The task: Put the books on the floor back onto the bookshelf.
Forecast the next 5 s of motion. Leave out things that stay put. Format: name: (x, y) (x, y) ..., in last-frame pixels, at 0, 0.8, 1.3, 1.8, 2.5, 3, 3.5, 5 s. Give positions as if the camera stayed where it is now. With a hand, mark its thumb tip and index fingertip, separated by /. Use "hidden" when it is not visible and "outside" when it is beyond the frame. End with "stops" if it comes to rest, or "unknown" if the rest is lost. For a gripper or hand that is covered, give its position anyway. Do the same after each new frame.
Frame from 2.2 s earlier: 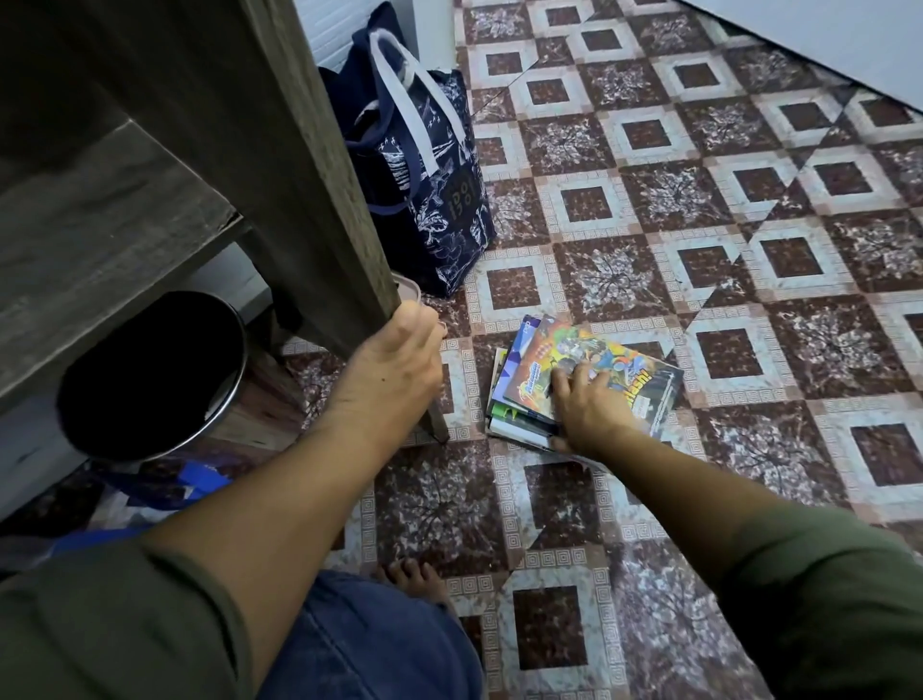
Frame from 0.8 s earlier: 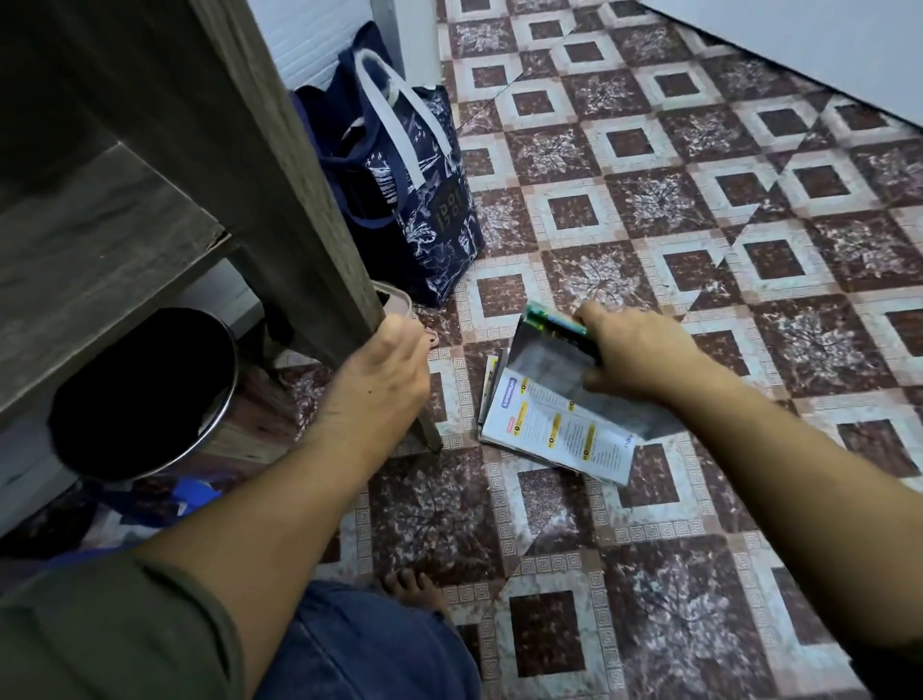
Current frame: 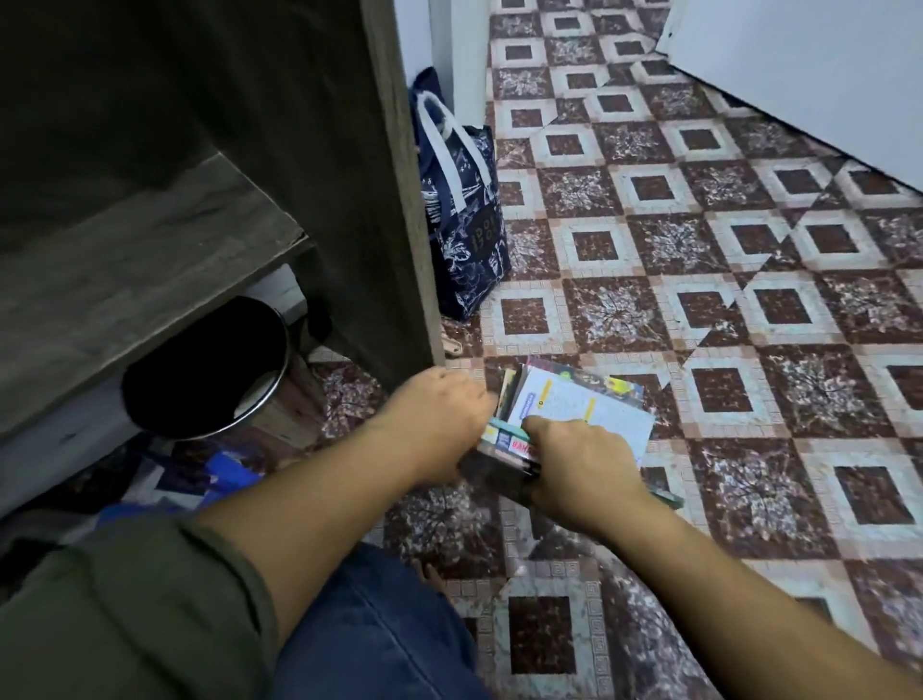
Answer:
stack of comics with colorful orange cover: (541, 459) (28, 295) (29, 336) (17, 352) stops
white book with yellow labels: (584, 413) (584, 413) (584, 413) (584, 413) (571, 417) (571, 421) (576, 404) (567, 393)
yellow and dark Cerita Hantu book: hidden hidden hidden hidden hidden hidden (540, 425) (541, 403)
left hand: (470, 455)/(493, 392) outside outside (378, 367)/(373, 356) (429, 347)/(428, 341) (441, 341)/(423, 354) (438, 347)/(424, 355) (431, 340)/(407, 370)
right hand: (510, 467)/(524, 438) outside (66, 384)/outside (474, 458)/(474, 448) (557, 461)/(548, 408) (567, 455)/(553, 406) (548, 432)/(551, 403) (570, 411)/(571, 391)

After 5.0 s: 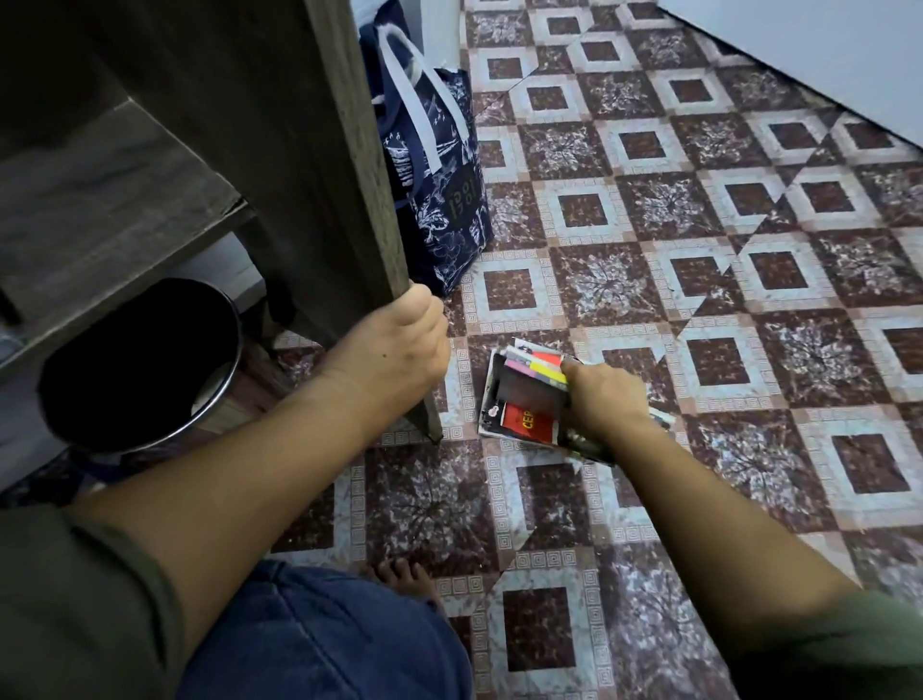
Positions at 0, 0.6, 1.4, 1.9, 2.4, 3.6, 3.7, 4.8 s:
white book with yellow labels: (570, 382) (259, 501) outside outside stops
red and black Cerita Hantu book: (541, 423) (541, 423) (541, 423) (541, 423) (559, 402) (566, 345) (566, 347) hidden
grey Ekonomi Asas book: hidden hidden hidden hidden hidden (547, 355) (546, 356) outside
yellow and dark Cerita Hantu book: (537, 390) (353, 464) outside hidden hidden hidden hidden hidden
left hand: (410, 330)/(383, 364) (290, 452)/(288, 411) outside outside (448, 343)/(447, 322) (449, 354)/(437, 362) (445, 352)/(431, 365) outside
right hand: (569, 398)/(569, 376) (347, 483)/(368, 424) outside (288, 443)/(291, 409) (538, 461)/(528, 429) (568, 356)/(577, 346) (568, 359)/(579, 349) (108, 398)/(96, 347)

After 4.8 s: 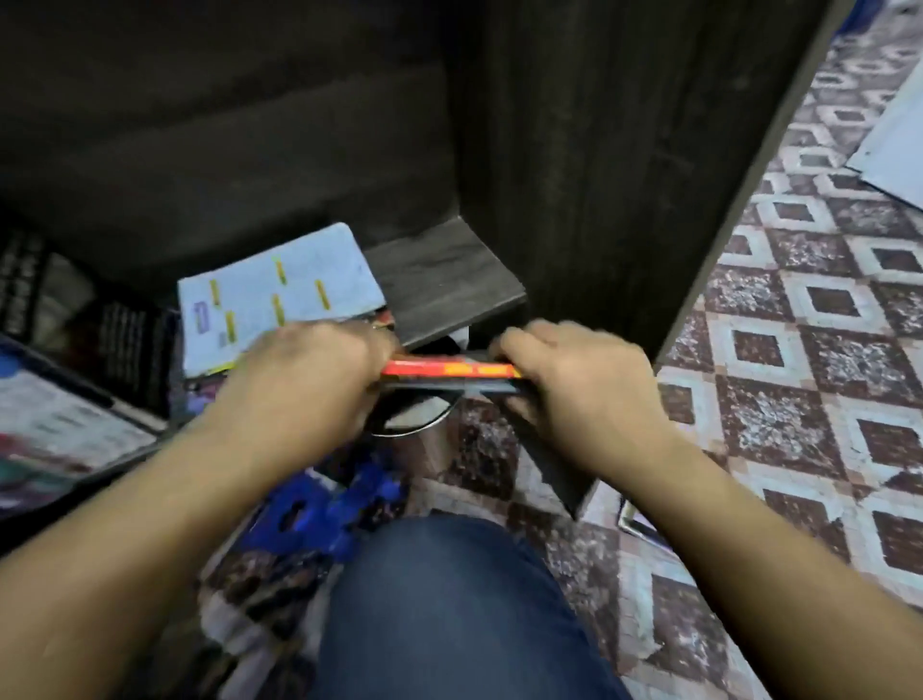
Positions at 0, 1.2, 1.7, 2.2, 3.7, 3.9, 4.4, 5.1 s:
red and black Cerita Hantu book: (450, 371) hidden hidden hidden hidden hidden hidden (274, 300)
thick purple Terima Kasih Luka novel: (711, 514) (711, 514) (706, 508) (711, 510) (709, 504) (707, 520) (708, 520) (259, 191)
yellow cartoon cover book: (642, 489) (642, 489) (642, 489) (642, 489) (673, 502) (663, 515) (674, 544) (267, 245)
pastel cartoon book with orange logo: hidden hidden hidden hidden (656, 521) (648, 533) (657, 561) (269, 261)
left hand: (383, 384)/(389, 357) (654, 427)/(628, 434) (616, 443)/(581, 456) (614, 441)/(583, 453) (616, 447)/(593, 452) (643, 451)/(622, 450) (639, 545)/(669, 477) (197, 269)/(193, 180)
right hand: (503, 392)/(511, 364) (683, 592)/(674, 560) (683, 537)/(682, 480) (667, 538)/(674, 482) (703, 536)/(719, 512) (675, 556)/(708, 521) (689, 562)/(695, 524) (302, 228)/(256, 154)

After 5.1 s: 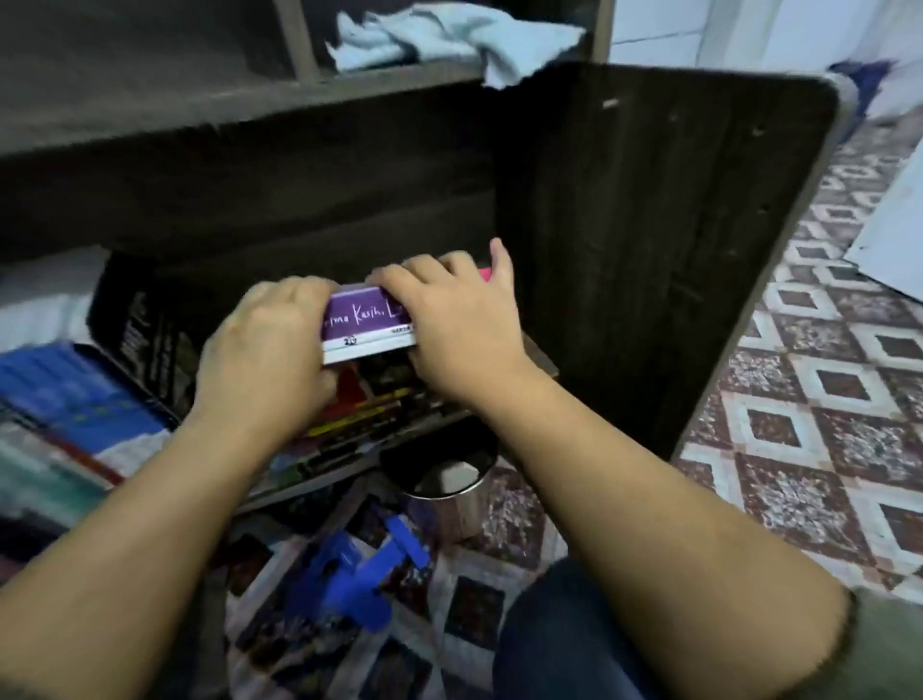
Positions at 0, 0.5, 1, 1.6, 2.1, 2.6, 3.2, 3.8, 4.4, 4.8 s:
thick purple Terima Kasih Luka novel: (382, 306) (337, 331) (331, 339) (321, 335) (335, 340) (340, 344) (384, 249) (465, 307) (477, 305) (491, 300)
yellow cartoon cover book: (372, 339) (339, 388) (330, 396) (292, 402) (331, 360) stops
pastel cartoon book with orange logo: (372, 351) (338, 398) (329, 407) (292, 417) (346, 405) stops
left hand: (326, 359)/(332, 295) (342, 409)/(304, 351) (291, 442)/(262, 374) (259, 431)/(240, 388) (126, 407)/(80, 327) (106, 424)/(82, 329) (120, 425)/(80, 326) (129, 409)/(80, 329) stops
right hand: (405, 330)/(379, 278) (368, 388)/(341, 327) (345, 394)/(346, 334) (306, 408)/(258, 356) (331, 421)/(291, 387) (309, 413)/(289, 379) (391, 245)/(396, 217) (470, 304)/(481, 266) (497, 299)/(499, 254) (435, 316)/(439, 287)

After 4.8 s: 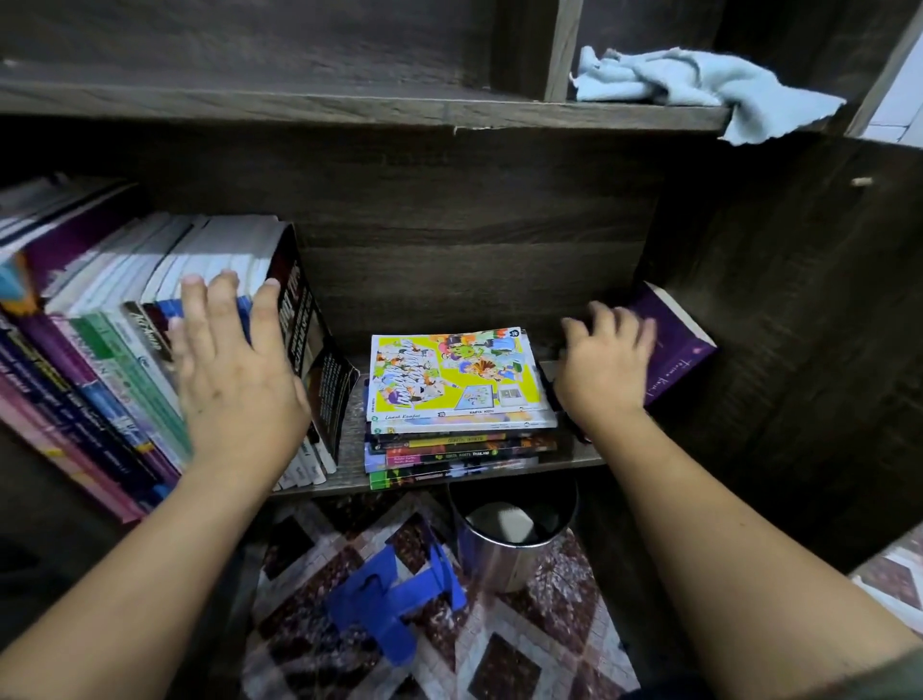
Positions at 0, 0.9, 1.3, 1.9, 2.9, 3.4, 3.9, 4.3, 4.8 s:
stack of comics with colorful orange cover: (459, 468) (453, 463) (461, 460) (393, 462) stops
white book with yellow labels: (459, 445) (466, 446) (488, 436) hidden (511, 423) stops
yellow cartoon cover book: (456, 375) (455, 377) (476, 372) (520, 362) (302, 363) (286, 376) stops
pastel cartoon book with orange logo: (461, 426) (470, 427) (492, 421) (571, 406) (571, 406) (524, 370) (322, 313) (300, 372) (310, 367)
yellow and dark Cerita Hantu book: (461, 455) (473, 452) (494, 444) hidden (515, 434) stops
left hand: (273, 379)/(256, 288) (273, 363)/(261, 285) (270, 364)/(253, 284) (270, 352)/(253, 281) (235, 329)/(229, 275) stops
right hand: (567, 356)/(576, 327) (356, 460)/(342, 429) (390, 462)/(380, 435) (464, 418)/(473, 358) (353, 442)/(318, 381) (456, 405)/(467, 374) (360, 291)/(361, 272) (293, 363)/(305, 317) (335, 404)/(329, 361)

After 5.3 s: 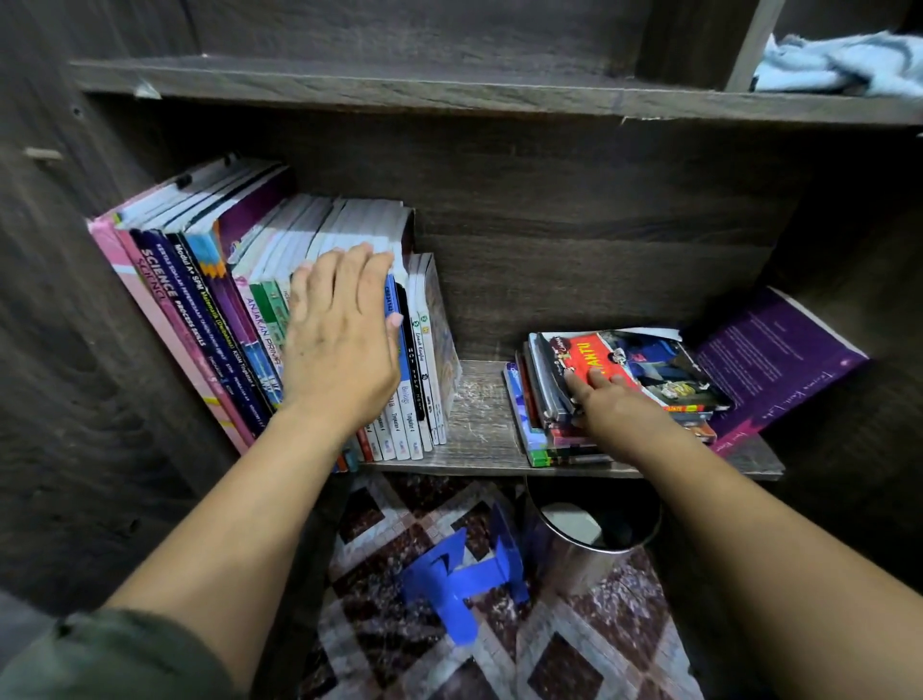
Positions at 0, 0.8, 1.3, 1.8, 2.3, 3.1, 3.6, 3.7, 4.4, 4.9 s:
white book with yellow labels: (630, 423) (630, 423) (630, 423) (630, 423) (630, 423) (618, 377) (622, 381) (621, 382) (624, 386) (469, 315)
red and black Cerita Hantu book: (635, 372) (444, 345) (440, 363) stops
grey Ekonomi Asas book: (634, 414) (634, 414) (624, 375) (559, 313) (449, 345) (453, 361) stops
right hand: (581, 410)/(572, 367) (428, 329)/(433, 286) (529, 418)/(537, 364) (553, 298)/(566, 302) (430, 354)/(445, 306) (547, 437)/(531, 392) (566, 434)/(536, 394) (575, 427)/(536, 395) (577, 403)/(550, 380) (492, 303)/(489, 260)

